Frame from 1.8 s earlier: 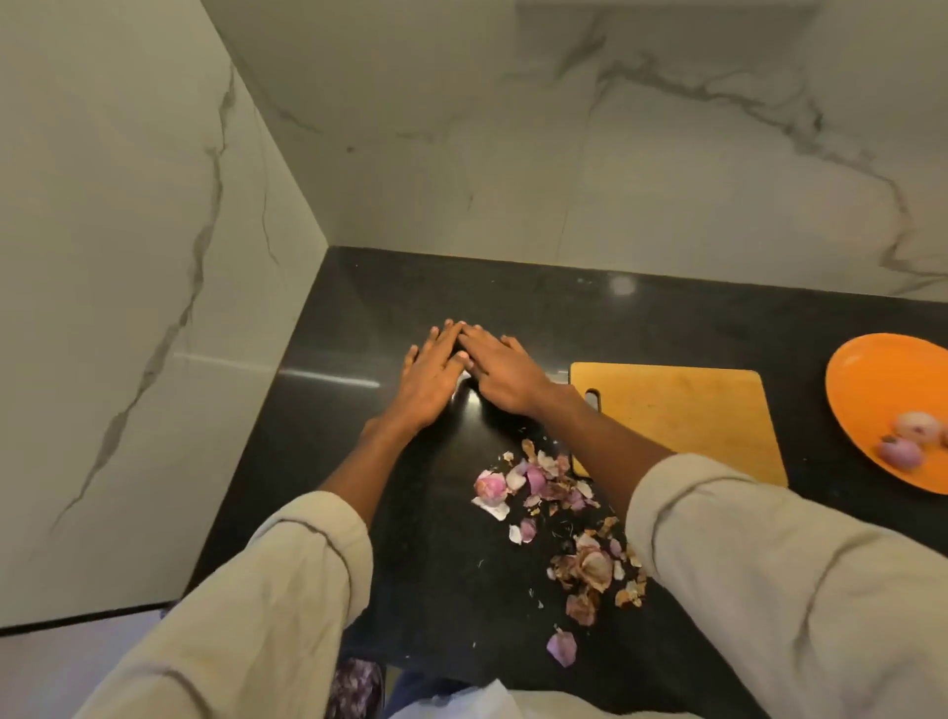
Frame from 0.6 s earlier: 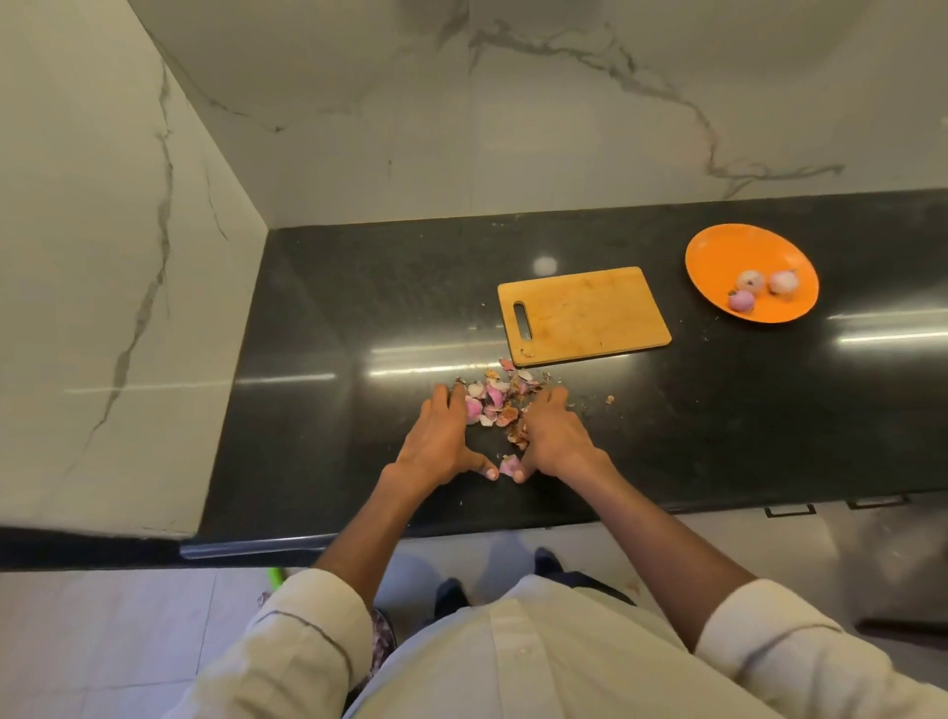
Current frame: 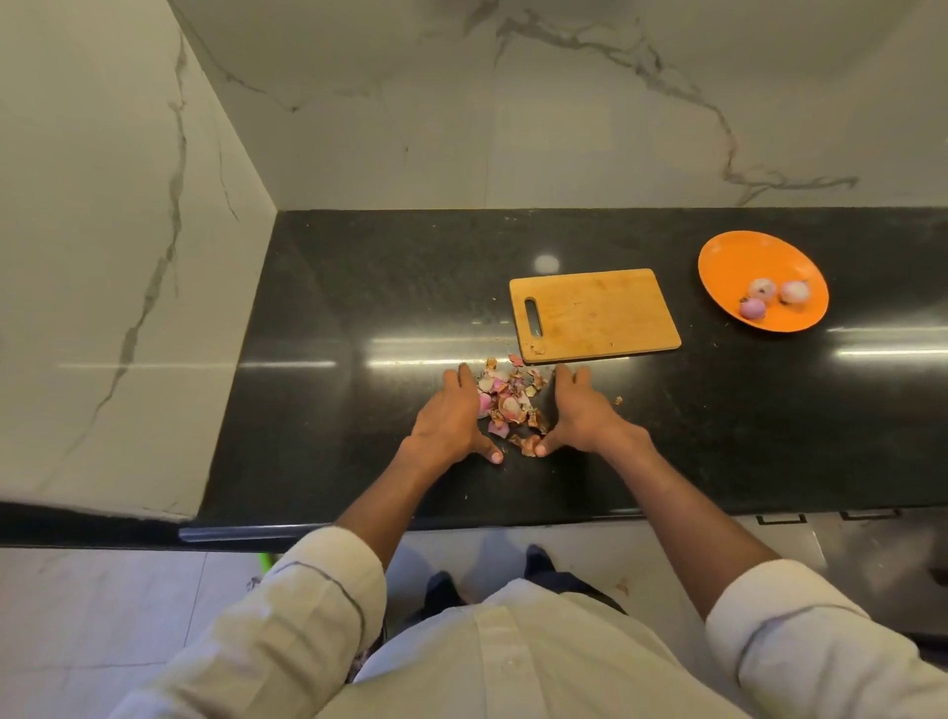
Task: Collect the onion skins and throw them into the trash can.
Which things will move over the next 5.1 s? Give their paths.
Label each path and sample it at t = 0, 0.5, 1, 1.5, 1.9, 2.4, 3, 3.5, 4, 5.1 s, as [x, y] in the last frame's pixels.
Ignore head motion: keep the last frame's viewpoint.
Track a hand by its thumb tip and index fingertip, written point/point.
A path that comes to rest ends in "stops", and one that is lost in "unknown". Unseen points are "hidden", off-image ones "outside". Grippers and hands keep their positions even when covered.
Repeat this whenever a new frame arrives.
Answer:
pile of onion skins: [511, 405] [495, 403] [484, 394] [407, 396] [298, 564] [311, 649] [327, 633] stops
small bunch of onion skin scraps: hidden hidden hidden [509, 376] [509, 376] [509, 376] [509, 376] [509, 376] [509, 376] [489, 400]
left hand: [497, 458]/[471, 365] [486, 427]/[484, 390] [489, 420]/[484, 401] [413, 441]/[407, 419] [283, 644]/[266, 626] outside/[258, 694] outside [283, 557]/[288, 531] [515, 389]/[498, 350] [488, 340]/[484, 314]
right hand: [535, 453]/[552, 374] [493, 430]/[492, 400] [503, 421]/[496, 413] [443, 418]/[430, 427] [304, 614]/[296, 631] [285, 686]/[266, 685] [251, 680]/[236, 694] [359, 503]/[333, 503] [612, 371]/[640, 352] [495, 394]/[499, 352]

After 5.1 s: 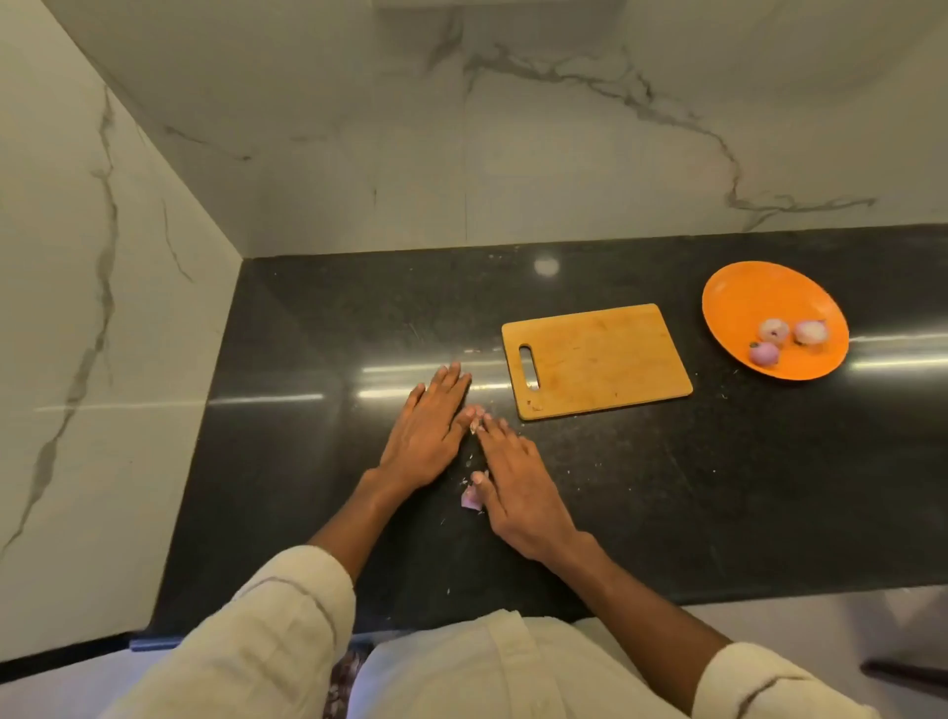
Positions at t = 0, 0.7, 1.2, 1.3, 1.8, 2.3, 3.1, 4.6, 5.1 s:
small bunch of onion skin scraps: [474, 467] [468, 478] [463, 489] [465, 492] [431, 476] [462, 489] [465, 516] [451, 519] [448, 547]
left hand: [469, 406]/[465, 373] [442, 467]/[447, 432] [436, 469]/[443, 439] [425, 472]/[420, 432] [393, 484]/[384, 457] [385, 483]/[367, 454] [436, 517]/[418, 477] [440, 530]/[446, 533] [431, 551]/[441, 542]
right hand: [476, 472]/[480, 421] [462, 488]/[455, 443] [490, 488]/[491, 443] [525, 478]/[548, 444] [442, 499]/[435, 451] [430, 426]/[421, 383] [486, 530]/[489, 483] [457, 523]/[457, 522] [456, 546]/[448, 547]

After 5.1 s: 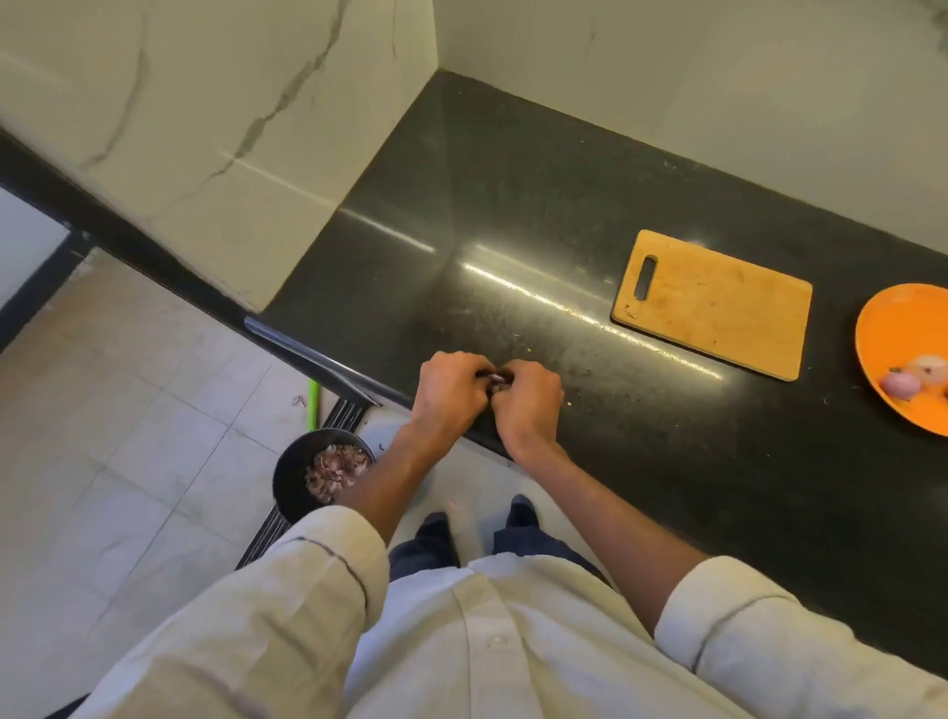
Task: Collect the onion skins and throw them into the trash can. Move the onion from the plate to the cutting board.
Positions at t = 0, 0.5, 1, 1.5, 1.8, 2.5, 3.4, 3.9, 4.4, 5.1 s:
small bunch of onion skin scraps: [495, 383] [327, 403] [245, 472] hidden hidden hidden hidden hidden hidden hidden
wooden cutting board: [713, 304] [713, 304] [713, 304] [713, 304] [713, 304] [713, 304] [714, 303] [691, 321] [682, 328] [673, 331]
left hand: [482, 374]/[492, 374] [316, 412]/[323, 401] [221, 486]/[234, 478] [216, 487]/[223, 475] [277, 418]/[286, 390] [350, 388]/[354, 349] [652, 330]/[664, 286] [645, 346]/[646, 300] [650, 350]/[648, 313] [829, 392]/[835, 349]
right hand: [503, 384]/[496, 381] [333, 414]/[320, 405] [259, 465]/[255, 468] [251, 448]/[239, 446] [339, 393]/[317, 378] [382, 406]/[416, 366] [691, 337]/[729, 306] [687, 364]/[714, 337] [735, 371]/[751, 350] [898, 379]/[914, 366]

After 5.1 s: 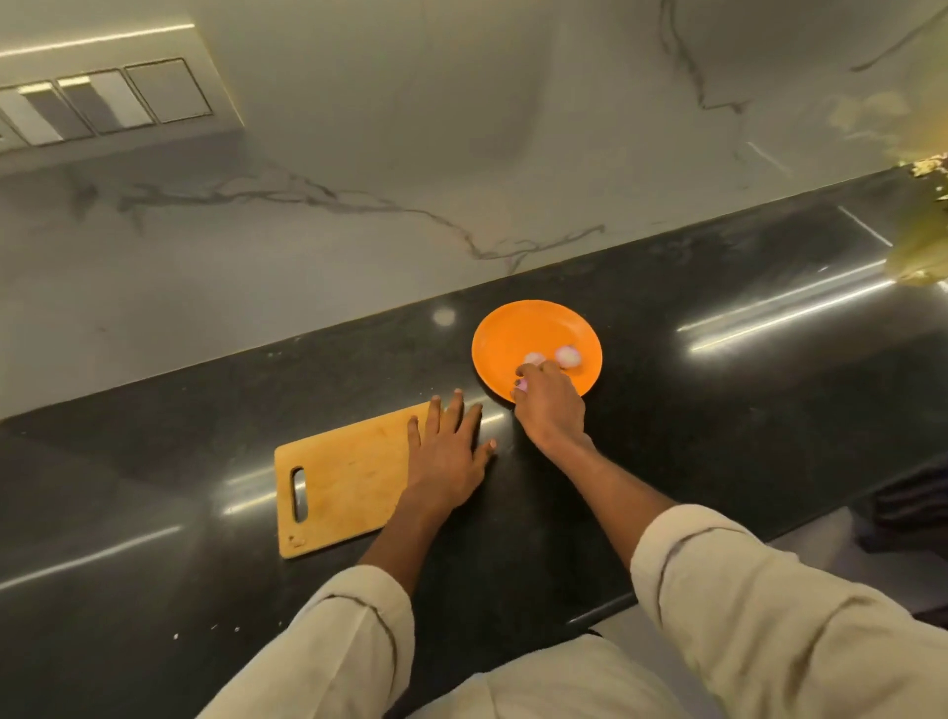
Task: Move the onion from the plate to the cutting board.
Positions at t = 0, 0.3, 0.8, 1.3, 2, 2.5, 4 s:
purple peeled onion: [523, 384] [505, 390] [331, 475] [347, 476] stops
pale peeled onion: [567, 357] [567, 357] [567, 357] [567, 357] [547, 360] [531, 363] hidden
left hand: [490, 437]/[474, 400] [446, 433]/[436, 403] [313, 516]/[272, 484] [302, 497]/[295, 457] [503, 434]/[471, 390] [467, 431]/[447, 387] [479, 402]/[453, 366]
right hand: [521, 390]/[523, 372] [491, 403]/[496, 383] [320, 491]/[323, 467] [362, 481]/[372, 434] [553, 379]/[561, 338] [506, 378]/[523, 355] [525, 377]/[528, 343]

